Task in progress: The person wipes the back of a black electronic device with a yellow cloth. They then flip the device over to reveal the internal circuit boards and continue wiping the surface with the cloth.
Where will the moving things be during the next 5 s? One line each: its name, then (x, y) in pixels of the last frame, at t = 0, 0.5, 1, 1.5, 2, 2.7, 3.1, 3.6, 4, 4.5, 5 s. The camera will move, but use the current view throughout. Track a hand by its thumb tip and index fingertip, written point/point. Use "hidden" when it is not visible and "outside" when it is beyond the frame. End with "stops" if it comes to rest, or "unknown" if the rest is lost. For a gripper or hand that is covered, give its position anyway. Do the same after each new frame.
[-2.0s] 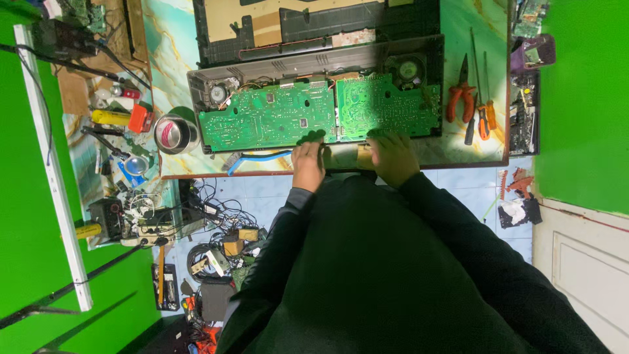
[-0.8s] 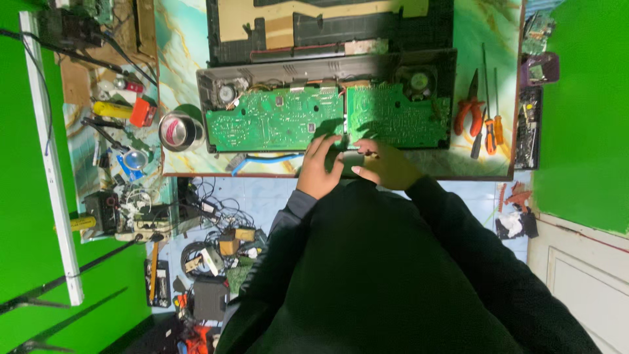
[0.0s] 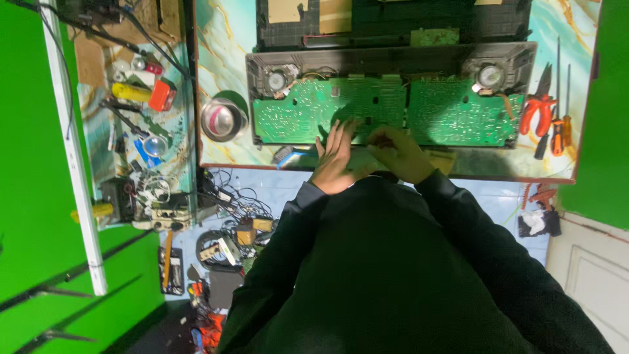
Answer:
left hand: (372, 172)/(356, 121) (318, 144)/(321, 128) (299, 146)/(295, 112) (297, 139)/(293, 111) (288, 128)/(286, 106) (272, 114)/(270, 115) (260, 119)/(266, 102) (278, 119)/(278, 118) (322, 131)/(320, 129) (386, 149)/(384, 146) (447, 165)/(456, 147)
right hand: (370, 152)/(370, 140) (335, 144)/(335, 133) (333, 155)/(345, 127) (321, 137)/(337, 110) (329, 137)/(329, 121) (317, 122)/(323, 126) (312, 126)/(306, 114) (309, 132)/(307, 126) (346, 139)/(349, 139) (436, 158)/(439, 152) (503, 173)/(512, 161)

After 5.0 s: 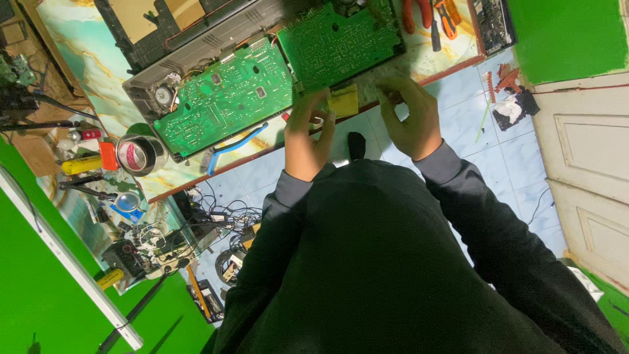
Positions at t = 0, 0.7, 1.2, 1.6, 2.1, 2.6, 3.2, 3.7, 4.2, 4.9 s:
blue-handled brush: (234, 147) (234, 147) (234, 147) (234, 147) (249, 145) (245, 162) (241, 138) (239, 116) (225, 127) (221, 147)
left hand: (331, 115)/(327, 96) (291, 151)/(288, 149) (210, 193)/(205, 189) (203, 187)/(189, 178) (234, 173)/(217, 162) (210, 169)/(208, 165) (180, 162)/(180, 159) (160, 159)/(150, 151) (182, 162)/(147, 132) (185, 168)/(173, 140)
right hand: (384, 99)/(384, 84) (332, 129)/(330, 122) (247, 173)/(242, 165) (230, 176)/(226, 167) (248, 164)/(241, 149) (221, 173)/(213, 158) (213, 146)/(208, 131) (219, 138)/(202, 117) (200, 140)/(187, 117) (200, 154)/(196, 131)

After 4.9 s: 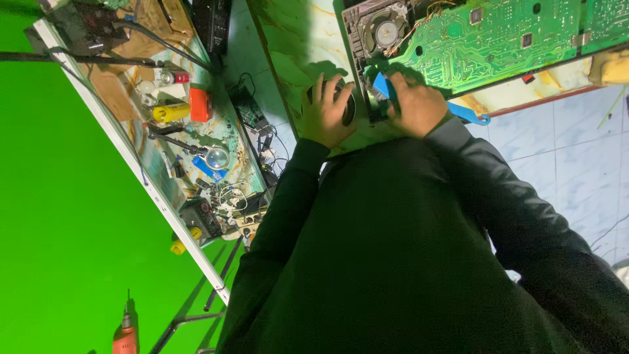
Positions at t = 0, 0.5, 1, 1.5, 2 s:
blue-handled brush: (429, 102) (420, 103) (421, 72) (412, 56) (411, 35)
left hand: (353, 124)/(352, 85) (349, 132)/(357, 96) (360, 121)/(361, 100) (361, 118)/(360, 91) (366, 116)/(363, 92)
right hand: (391, 108)/(394, 77) (393, 108)/(390, 76) (378, 88)/(358, 71) (372, 77)/(352, 50) (373, 64)/(352, 33)

